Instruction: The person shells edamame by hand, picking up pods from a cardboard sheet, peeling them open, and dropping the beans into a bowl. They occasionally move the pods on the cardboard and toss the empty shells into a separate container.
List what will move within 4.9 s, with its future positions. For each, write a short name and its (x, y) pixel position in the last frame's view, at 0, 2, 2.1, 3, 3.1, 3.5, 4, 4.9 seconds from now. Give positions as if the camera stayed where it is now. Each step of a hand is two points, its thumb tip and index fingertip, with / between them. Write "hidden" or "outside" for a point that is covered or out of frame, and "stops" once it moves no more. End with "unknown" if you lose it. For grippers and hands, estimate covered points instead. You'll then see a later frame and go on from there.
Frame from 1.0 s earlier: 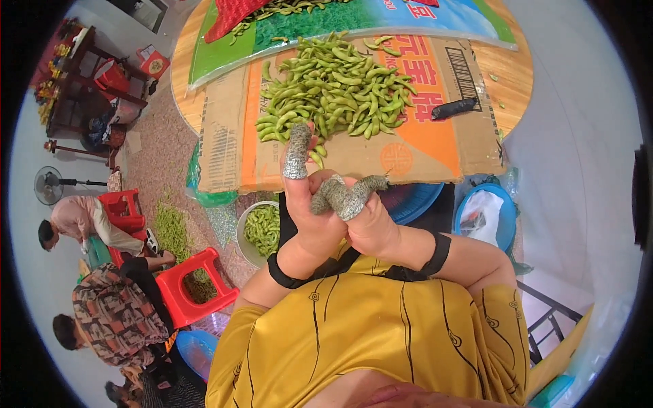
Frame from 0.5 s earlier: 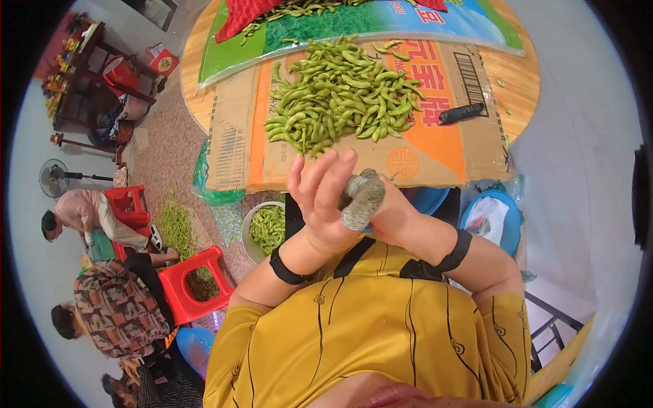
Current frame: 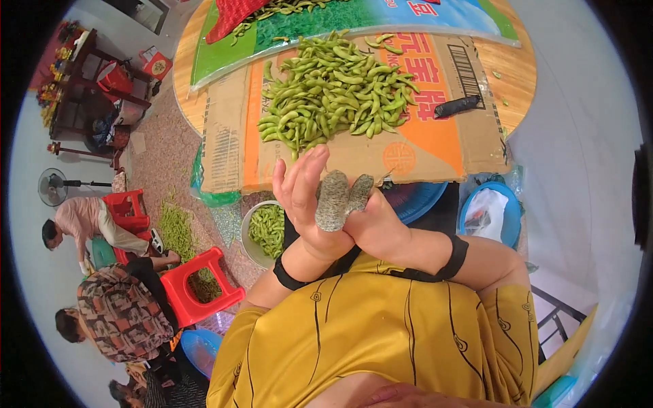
small black-handled knife: (456, 106) (456, 106) (456, 106) (456, 106) (456, 106) (446, 106) (448, 143) (418, 189)
left hand: (352, 185)/(321, 159) (390, 251)/(403, 210) (391, 251)/(404, 216) (396, 209)/(392, 160) (388, 201)/(384, 159) (335, 124)/(335, 111) (325, 134)/(331, 118) (379, 182)/(383, 163)
right hand: (331, 212)/(321, 203) (344, 192)/(316, 214) (340, 195)/(317, 216) (367, 177)/(365, 164) (379, 168)/(376, 144) (455, 111)/(453, 100) (441, 158)/(440, 143) (411, 205)/(397, 185)

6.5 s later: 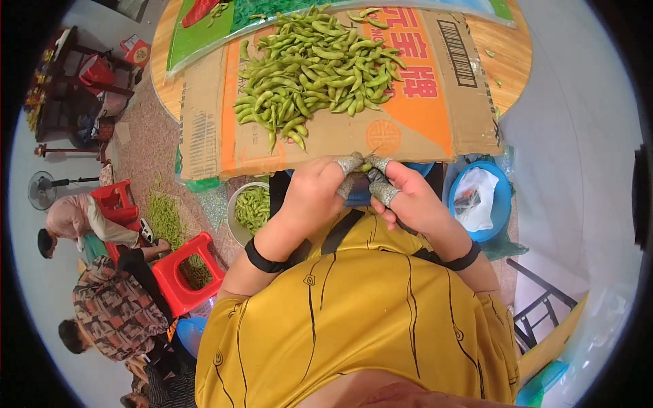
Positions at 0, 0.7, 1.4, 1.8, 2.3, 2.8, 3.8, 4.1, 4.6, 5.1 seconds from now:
small black-handled knife: (384, 190) (378, 180) (374, 179) (359, 185) (311, 150) (367, 156) (386, 197) (387, 199) (386, 179) (378, 180)
green edamame pod: (365, 167) (362, 183) (360, 173) (295, 191) hidden hidden hidden hidden hidden hidden
green edamame pod: hidden hidden hidden hidden (310, 138) (333, 148) (357, 174) (359, 174) (359, 173) (358, 185)
left hand: (354, 180)/(357, 158) (355, 190)/(367, 184) (347, 192)/(357, 176) (285, 202)/(292, 185) (307, 174)/(311, 159) (335, 164)/(340, 146) (348, 187)/(359, 161) (356, 186)/(363, 160) (349, 188)/(361, 168) (341, 203)/(361, 184)
right hand: (379, 192)/(363, 180) (367, 192)/(382, 175) (372, 190)/(380, 178) (372, 194)/(373, 180) (327, 160)/(328, 143) (362, 170)/(360, 159) (377, 188)/(362, 184) (373, 185)/(359, 180) (376, 193)/(371, 182) (374, 191)/(380, 173)

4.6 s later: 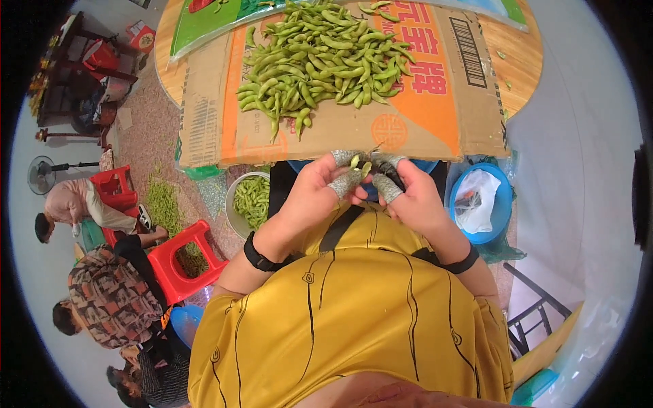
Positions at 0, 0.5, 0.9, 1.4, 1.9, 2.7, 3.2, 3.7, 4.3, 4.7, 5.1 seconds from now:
small black-handled knife: (391, 175) (384, 175) (371, 177) (381, 173) (375, 176) (364, 190) (361, 188) (373, 177) (379, 189) (378, 186) (395, 209)
green edamame pod: (362, 167) (360, 180) (358, 186) (364, 184) (362, 183) hidden hidden hidden hidden hidden hidden
left hand: (351, 182)/(365, 163) (342, 198)/(363, 179) (347, 195)/(363, 185) (355, 188)/(367, 179) (353, 184)/(363, 178) (279, 188)/(282, 181) (290, 144)/(292, 130) (346, 198)/(353, 180) (351, 189)/(358, 178) (343, 189)/(349, 180) (356, 193)/(358, 184)
right hand: (379, 189)/(375, 177) (376, 187)/(383, 168) (367, 193)/(374, 170) (378, 183)/(383, 169) (373, 188)/(379, 173) (367, 197)/(363, 190) (357, 201)/(356, 196) (362, 188)/(366, 176) (374, 199)/(368, 179) (375, 195)/(362, 175) (379, 191)/(361, 182)

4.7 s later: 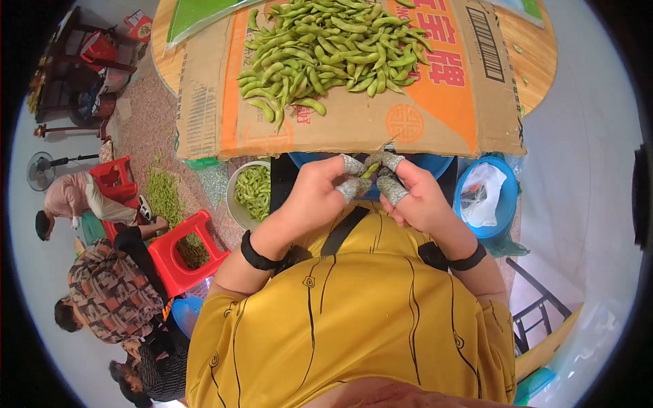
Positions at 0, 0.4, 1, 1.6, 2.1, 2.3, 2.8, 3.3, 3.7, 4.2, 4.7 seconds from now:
small black-handled knife: (391, 182) (408, 207) (401, 211) (398, 209) (389, 188) (398, 168) (394, 170) (401, 176) (401, 171) (420, 178) (317, 109)
green edamame pod: (371, 169) (376, 173) (370, 176) (370, 170) (358, 154) (365, 158) (369, 166) (368, 173) (371, 176) (377, 158) hidden
green edamame pod: (311, 104) (311, 104) (311, 104) (311, 104) (311, 104) (311, 104) (311, 104) (311, 104) (311, 104) (311, 104) (333, 115)
left hand: (353, 183)/(359, 174) (367, 188)/(368, 178) (361, 187)/(367, 163) (347, 183)/(361, 163) (342, 164)/(350, 148) (349, 170)/(355, 150) (361, 164)/(373, 152) (371, 180)/(377, 165) (356, 164)/(370, 165) (367, 172)/(377, 153) (268, 191)/(270, 175)
right hand: (387, 190)/(373, 169) (392, 187)/(373, 177) (384, 191)/(366, 181) (387, 197)/(366, 183) (382, 197)/(361, 182) (384, 180)/(375, 171) (370, 181)/(373, 169) (381, 180)/(380, 176) (382, 179)/(380, 173) (394, 177)/(404, 165) (326, 122)/(330, 109)

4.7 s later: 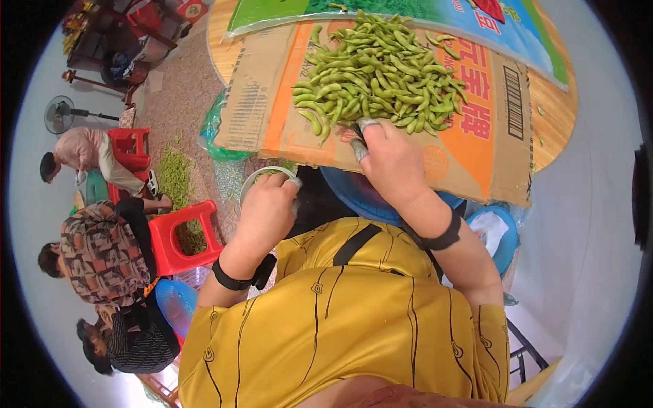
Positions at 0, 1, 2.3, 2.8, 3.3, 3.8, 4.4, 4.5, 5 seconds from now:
small black-handled knife: (359, 134) (426, 193) (419, 206) (426, 204) (433, 205) (431, 207) (432, 222) (424, 209) (421, 204)
green edamame pod: (373, 142) (406, 171) (408, 182) (404, 211) (405, 200) (402, 206) (393, 211) (399, 219) (310, 202)
left hand: (296, 196)/(302, 182) (395, 188)/(402, 161) (392, 194)/(400, 181) (394, 215)/(405, 207) (391, 208)/(399, 188) (393, 211)/(402, 188) (389, 189)/(391, 193) (393, 196)/(396, 197) (310, 201)/(311, 195)
right hand: (365, 147)/(371, 136) (415, 201)/(411, 186) (413, 220)/(404, 202) (411, 211)/(413, 205) (418, 203)/(417, 200) (417, 201)/(411, 202) (407, 224)/(417, 204) (411, 212)/(418, 199) (403, 208)/(406, 201)

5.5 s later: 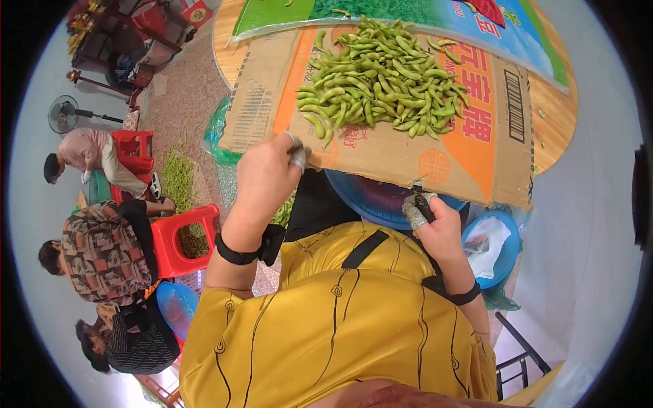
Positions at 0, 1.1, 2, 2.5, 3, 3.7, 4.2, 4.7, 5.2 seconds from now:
small black-handled knife: (423, 207) (419, 214) (418, 219) (422, 213) (423, 207) (418, 217) (421, 219) (436, 208) (428, 202)
green edamame pod: (315, 124) (403, 194) (404, 204) (396, 214) (402, 204) (402, 197) (409, 207) (421, 204) (409, 201)
left hand: (293, 159)/(292, 151) (393, 204)/(399, 195) (389, 198)/(403, 203) (390, 205)/(394, 209) (397, 209)/(404, 196) (387, 209)/(401, 174) (398, 204)/(411, 184) (412, 206)/(421, 190) (402, 207)/(416, 193)
right hand: (407, 209)/(411, 205) (409, 218)/(404, 204) (412, 219)/(412, 194) (406, 216)/(410, 207) (407, 216)/(406, 208) (408, 228)/(408, 209) (414, 227)/(402, 208) (420, 213)/(419, 203) (410, 210)/(406, 194)

